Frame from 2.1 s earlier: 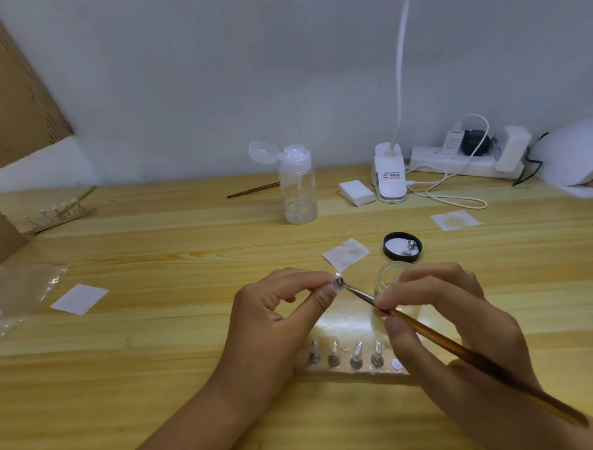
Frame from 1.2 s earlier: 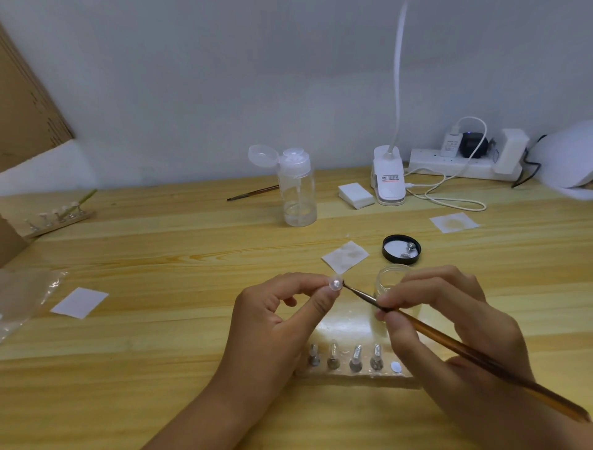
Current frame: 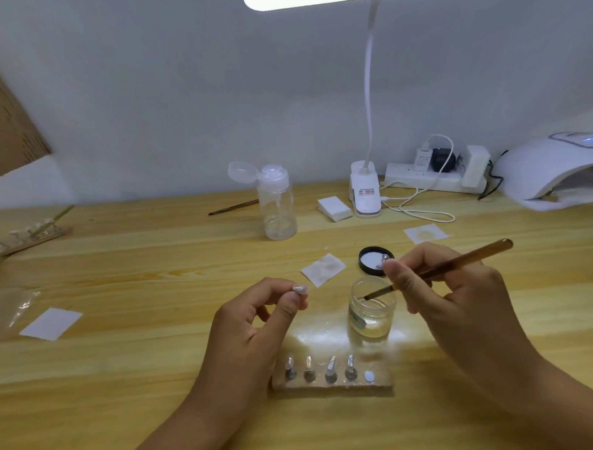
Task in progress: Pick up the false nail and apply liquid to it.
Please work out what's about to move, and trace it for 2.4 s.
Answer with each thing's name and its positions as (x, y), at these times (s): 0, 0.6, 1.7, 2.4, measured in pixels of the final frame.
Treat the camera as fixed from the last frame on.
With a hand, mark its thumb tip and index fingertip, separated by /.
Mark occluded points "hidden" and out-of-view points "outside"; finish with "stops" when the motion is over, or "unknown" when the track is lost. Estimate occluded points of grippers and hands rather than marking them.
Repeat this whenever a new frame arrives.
brown-handled nail brush: (438, 270) (426, 270) (451, 290) (449, 289)
right hand: (383, 261)/(395, 289) (375, 266)/(391, 291) (406, 267)/(401, 291) (406, 266)/(400, 292)

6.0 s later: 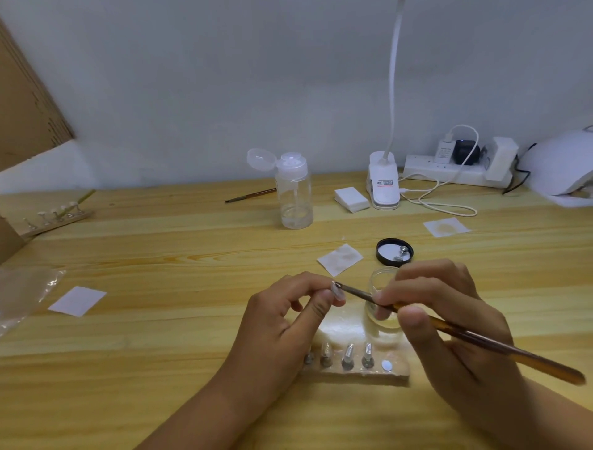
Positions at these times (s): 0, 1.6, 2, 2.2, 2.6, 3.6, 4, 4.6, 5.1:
brown-handled nail brush: hidden (465, 328) (468, 339) (469, 343) (471, 344) (457, 333) (454, 334) (475, 334) (465, 332)
left hand: (332, 290)/(345, 301) (341, 303)/(344, 305) stops

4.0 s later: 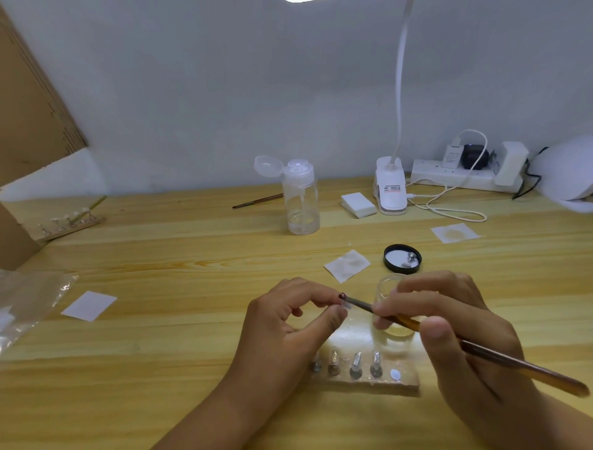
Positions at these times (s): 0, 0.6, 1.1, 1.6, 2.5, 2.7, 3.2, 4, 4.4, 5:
brown-handled nail brush: (464, 345) (493, 346) (481, 345) (484, 360) (495, 351) (491, 370) (484, 373) (521, 353) (494, 262) (430, 267)
silvery false nail on metal stand: (346, 302) (344, 300) (346, 301) (345, 298) (343, 296) (343, 296) (340, 292) (336, 289) (329, 284) (314, 276)
left hand: (347, 310)/(350, 310) (351, 310)/(350, 304) (348, 310)/(352, 299) (349, 308)/(350, 301) (346, 299)/(349, 299) (346, 301)/(349, 299) (341, 296)/(350, 297) (334, 291)/(347, 298) (328, 285)/(339, 290) (313, 279)/(326, 290)
right hand: (437, 301)/(382, 305) (456, 295)/(395, 304) (446, 296)/(390, 296) (460, 301)/(398, 310) (455, 292)/(394, 299) (455, 306)/(392, 311) (444, 311)/(383, 305) (464, 290)/(404, 290) (432, 251)/(429, 250) (432, 267)/(398, 235)

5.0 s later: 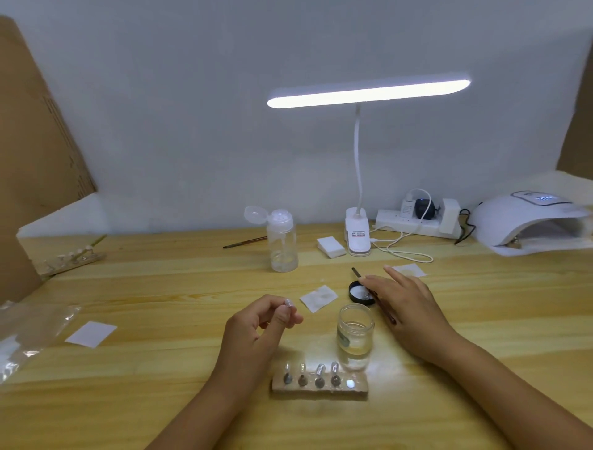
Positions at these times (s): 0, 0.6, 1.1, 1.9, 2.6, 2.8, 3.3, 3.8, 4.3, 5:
brown-handled nail brush: (374, 296) (332, 292) stops
silvery false nail on metal stand: (288, 303) (308, 314) (318, 323) (353, 353) (352, 379) stops
left hand: (288, 306)/(297, 315) (309, 318)/(314, 319) (321, 333)/(318, 327) (325, 389)/(317, 354) (317, 392)/(306, 369) (317, 391)/(306, 368) (317, 390)/(308, 368) (318, 391)/(309, 370) (324, 390)/(313, 369) (323, 392)/(313, 371)
right hand: (386, 299)/(358, 273) (377, 288)/(365, 281) (317, 345)/(316, 318) (346, 366)/(348, 349) (348, 385)/(351, 373) (348, 381)/(348, 376) (333, 383)/(336, 372) (340, 374)/(336, 372) (326, 385)/(328, 372) (326, 385)/(323, 373)

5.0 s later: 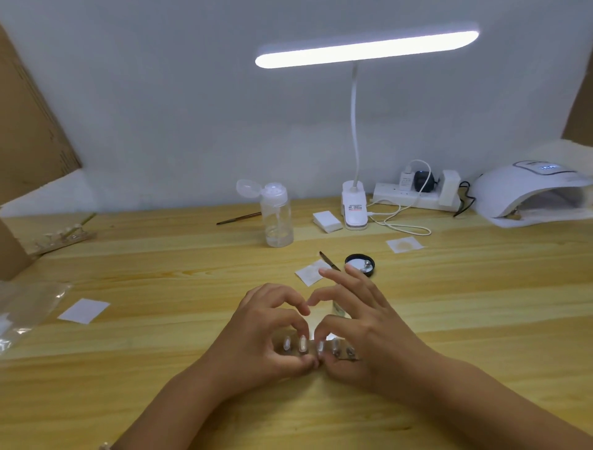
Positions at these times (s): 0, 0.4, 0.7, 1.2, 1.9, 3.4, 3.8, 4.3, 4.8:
brown-handled nail brush: (332, 264) (332, 264) (332, 264) (344, 281) (370, 220) (360, 263) (363, 262) (366, 261) (377, 255)
pale gold false nail on metal stand: (303, 344) (303, 344) (303, 344) (303, 344) (303, 344) (290, 318) (288, 303) (282, 292) (281, 296)
left hand: (318, 362)/(308, 342) (314, 366)/(302, 346) (312, 363)/(307, 346) (306, 364)/(302, 346) (294, 369)/(293, 345) (293, 324)/(291, 323) (293, 313)/(297, 305) (285, 302)/(288, 297) (281, 306)/(287, 298)
right hand: (321, 354)/(318, 344) (376, 271)/(375, 269) (377, 290)/(368, 285) (334, 274)/(355, 277) (372, 213)/(373, 209) (370, 270)/(366, 267) (372, 270)/(366, 266) (371, 267)/(366, 266) (385, 261)/(381, 257)

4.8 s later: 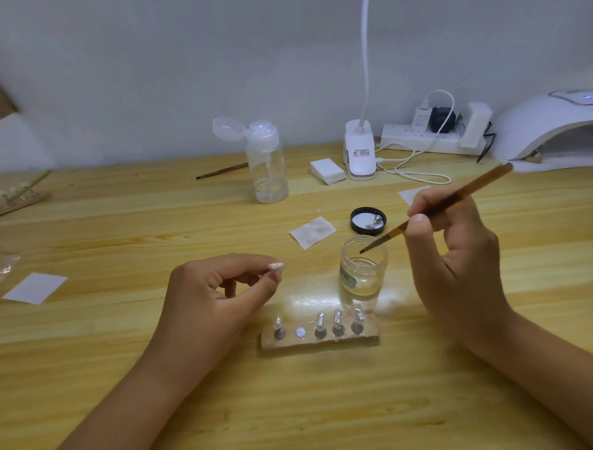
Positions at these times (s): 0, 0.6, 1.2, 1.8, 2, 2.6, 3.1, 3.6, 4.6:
brown-handled nail brush: (437, 208) (490, 198) (413, 271) (407, 273) (429, 273) (414, 274) (423, 273) (416, 274) (453, 240)
pale gold false nail on metal stand: (276, 266) (279, 269) (293, 272) (295, 274) (293, 272) (295, 270) (296, 270) (296, 270) (291, 265)
left hand: (277, 278)/(284, 269) (287, 284)/(284, 279) (302, 285)/(291, 285) (304, 286)/(294, 284) (302, 285)/(297, 283) (301, 283)/(294, 283) (304, 283)/(297, 285) (308, 282)/(297, 282) (307, 280)/(300, 277)
right hand: (415, 217)/(411, 213) (464, 203)/(458, 203) (380, 258)/(382, 249) (374, 266)/(369, 262) (392, 266)/(390, 268) (381, 261)/(379, 263) (390, 260)/(383, 262) (385, 258)/(376, 257) (418, 233)/(418, 228)

